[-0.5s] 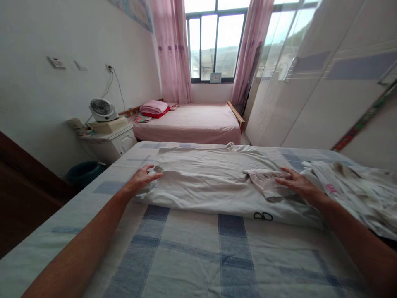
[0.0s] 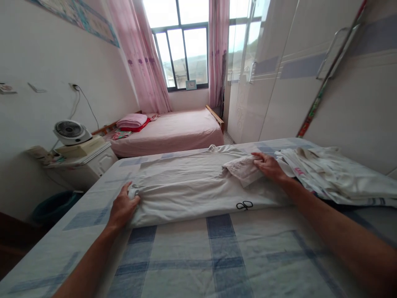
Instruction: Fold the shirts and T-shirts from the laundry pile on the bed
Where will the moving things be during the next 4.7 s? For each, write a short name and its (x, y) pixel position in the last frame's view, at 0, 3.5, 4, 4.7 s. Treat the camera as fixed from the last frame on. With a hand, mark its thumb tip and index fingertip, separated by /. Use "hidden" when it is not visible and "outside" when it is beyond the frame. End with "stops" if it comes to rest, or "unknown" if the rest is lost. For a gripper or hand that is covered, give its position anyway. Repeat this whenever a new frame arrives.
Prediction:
left hand: (137, 195)/(130, 181) (196, 178)/(196, 171) (200, 175)/(190, 162) (194, 178)/(196, 171)
right hand: (256, 162)/(253, 154) (279, 171)/(269, 168) (261, 180)/(260, 172) (254, 184)/(248, 173)

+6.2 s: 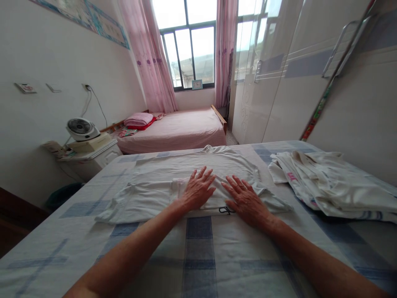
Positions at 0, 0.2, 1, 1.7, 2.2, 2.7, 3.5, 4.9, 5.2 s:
pale green T-shirt with lace sleeves: (191, 184) (191, 184) (195, 185) (194, 189) (196, 194) (195, 193) (195, 191) (196, 197) (202, 196)
left hand: (214, 187)/(217, 176) (191, 191)/(190, 179) (115, 187)/(122, 186) (146, 167)/(150, 164) (148, 163)/(154, 158) (142, 158)/(145, 157) (117, 195)/(126, 190) (214, 162)/(212, 167) (220, 168)/(216, 163)
right hand: (227, 199)/(222, 184) (228, 200)/(225, 186) (233, 201)/(229, 187) (236, 158)/(235, 154) (226, 149)/(229, 149) unknown

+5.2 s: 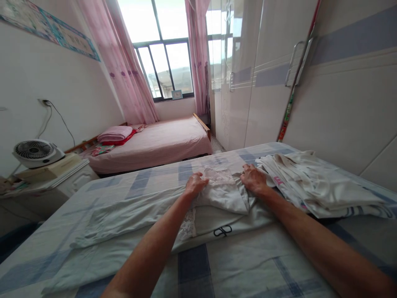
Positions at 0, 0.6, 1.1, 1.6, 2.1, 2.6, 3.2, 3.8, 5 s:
pale green T-shirt with lace sleeves: (194, 215) (185, 217) (184, 218) (183, 218) (180, 211) (179, 219) (179, 216) (184, 214) (180, 212)
left hand: (209, 181)/(204, 176) (194, 209)/(189, 189) (181, 199)/(177, 206) (174, 194)/(182, 202) (200, 242)/(199, 243) (211, 276)/(211, 267) (168, 204)/(163, 193) (170, 198)/(174, 197) (192, 235)/(191, 237)
right hand: (244, 174)/(242, 168) (236, 180)/(232, 183) (242, 206)/(239, 201) (237, 192)/(234, 194) (237, 192)/(236, 195) (237, 193)/(238, 197) (236, 192)/(236, 196) (236, 192)/(237, 198) (211, 207)/(207, 195)

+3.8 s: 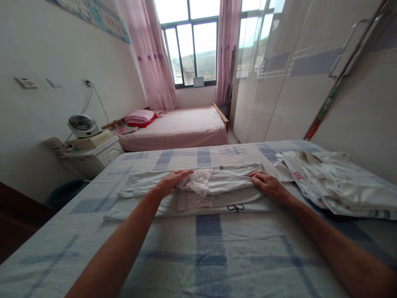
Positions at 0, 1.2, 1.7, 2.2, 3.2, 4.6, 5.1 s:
pale green T-shirt with lace sleeves: (200, 190) (196, 188) (202, 192) (202, 192) (202, 192) (208, 187) (208, 188)
left hand: (193, 173)/(194, 174) (209, 204)/(207, 206) (201, 187)/(198, 176) (178, 177)/(178, 171) (168, 175)/(169, 171) (133, 193)/(131, 194) (139, 193)/(137, 193)
right hand: (252, 178)/(252, 185) (226, 188)/(223, 178) (235, 179)/(238, 170) (243, 179)/(241, 170) (244, 178)/(243, 170) (180, 196)/(178, 183) (177, 202)/(176, 189)

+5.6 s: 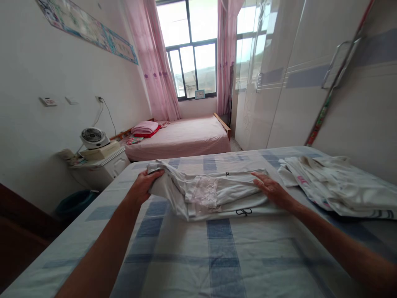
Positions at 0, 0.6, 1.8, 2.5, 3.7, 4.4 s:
pale green T-shirt with lace sleeves: (230, 196) (246, 198) (246, 196) (243, 195) (240, 202) (239, 197)
right hand: (254, 181)/(248, 174) (276, 177)/(270, 175) (264, 175)/(264, 164) (257, 168)/(260, 174) (252, 172)/(254, 174) (241, 170)/(238, 165)

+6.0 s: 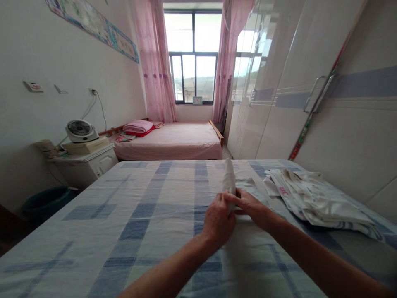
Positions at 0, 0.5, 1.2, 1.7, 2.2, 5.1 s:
pale green T-shirt with lace sleeves: (239, 189) (282, 180) (330, 196) (325, 193) (325, 193) (265, 152)
stack of folded white and dark clothes: (316, 200) (316, 200) (316, 200) (316, 200) (316, 200) (266, 187)
left hand: (229, 212)/(231, 193) (213, 200)/(216, 193) (211, 207)/(214, 201) (212, 207)/(214, 201) (213, 207)/(217, 202) (191, 183)/(194, 178)
right hand: (225, 194)/(222, 192) (286, 175)/(283, 172) (356, 204)/(358, 200) (261, 195)/(255, 191) (250, 195)/(245, 193) (275, 148)/(274, 143)

